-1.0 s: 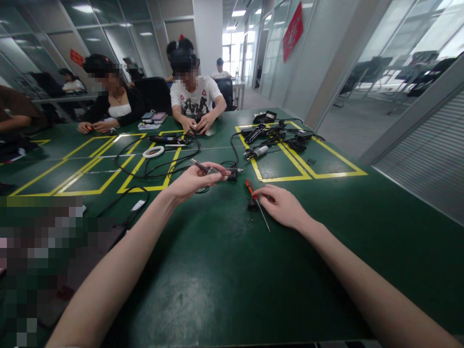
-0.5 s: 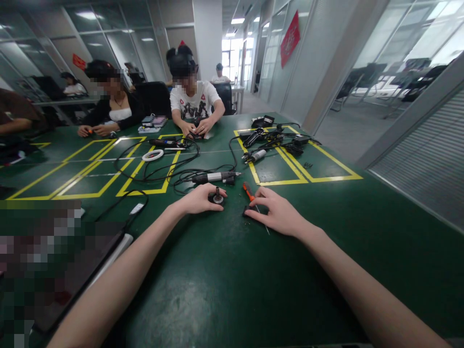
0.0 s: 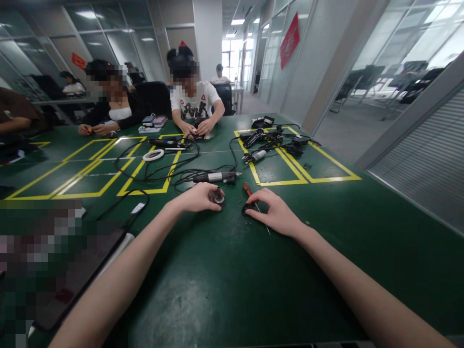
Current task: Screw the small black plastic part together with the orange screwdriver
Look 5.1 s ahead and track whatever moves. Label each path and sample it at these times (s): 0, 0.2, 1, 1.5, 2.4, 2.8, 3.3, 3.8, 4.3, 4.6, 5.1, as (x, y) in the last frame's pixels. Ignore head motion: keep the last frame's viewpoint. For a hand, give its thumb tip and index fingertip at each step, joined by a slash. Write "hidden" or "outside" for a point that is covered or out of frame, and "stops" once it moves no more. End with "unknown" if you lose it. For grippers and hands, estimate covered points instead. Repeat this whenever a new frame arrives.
orange-handled screwdriver: (252, 198) (252, 198) (252, 198) (255, 207) (219, 223) (208, 234) (207, 235) (212, 234) stops
small black plastic part: (247, 208) (246, 209) (242, 200) (350, 196) (348, 209) (348, 209) (348, 209) (348, 209) (348, 209) (348, 209) hidden
round metal part with shaft: (219, 198) (225, 198) (233, 198) (336, 193) (327, 192) stops
left hand: (221, 210)/(223, 199) (223, 211)/(227, 198) (216, 195)/(221, 192) (239, 195)/(249, 191) (212, 209)/(219, 215) (222, 208)/(225, 215) (233, 206)/(236, 211) stops
right hand: (246, 210)/(246, 208) (244, 218)/(239, 203) (229, 204)/(237, 201) (321, 193)/(343, 202) (226, 217)/(229, 193) (274, 209)/(271, 198) (297, 215)/(289, 206) (268, 210)/(268, 213) (319, 204)/(319, 209) (256, 203)/(257, 204) (305, 204)/(307, 209)

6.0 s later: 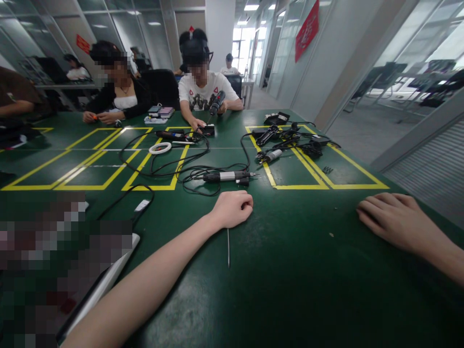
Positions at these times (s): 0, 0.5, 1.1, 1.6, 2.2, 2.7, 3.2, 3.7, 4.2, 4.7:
small black plastic part: hidden (397, 221) (428, 198) (394, 203) stops
right hand: (356, 212)/(356, 214) (379, 224)/(380, 220) (412, 201)/(434, 203) (385, 205)/(399, 204) (377, 209)/(393, 211) (356, 217)/(353, 219) (354, 215)/(354, 220) (351, 218)/(355, 221) (408, 217)/(408, 213) (412, 216)/(414, 216)

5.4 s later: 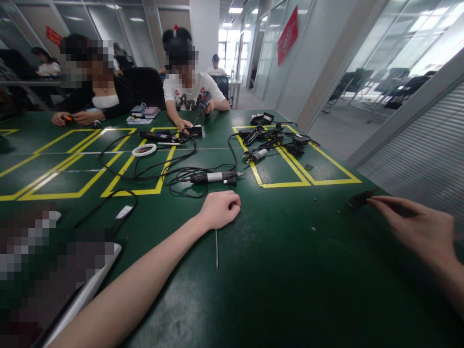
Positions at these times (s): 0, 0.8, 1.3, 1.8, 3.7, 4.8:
right hand: (371, 202)/(370, 204) (364, 202)/(359, 202) (361, 202)/(362, 201) (363, 202)/(362, 201) (352, 209)/(355, 206) (348, 207)/(359, 195)

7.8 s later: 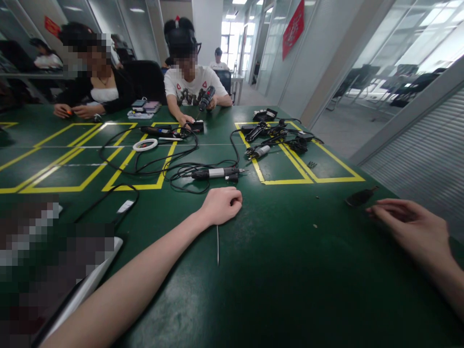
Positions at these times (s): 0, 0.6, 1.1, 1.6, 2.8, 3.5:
right hand: (368, 210)/(374, 205) (369, 209)/(373, 206) (371, 206)/(381, 204) (378, 203)/(375, 203) (367, 204)/(364, 200) (366, 201)/(365, 198)

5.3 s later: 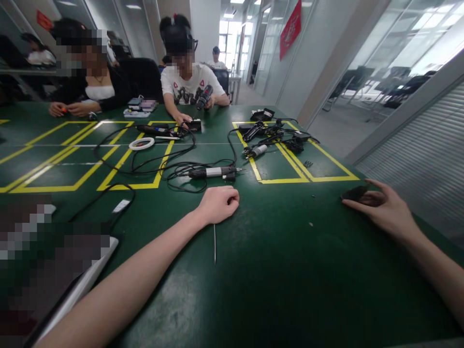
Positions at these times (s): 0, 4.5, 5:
small black plastic part: (355, 193) (368, 197) (368, 197)
right hand: (341, 198)/(357, 184) (370, 196)/(387, 180) (293, 179)/(293, 181)

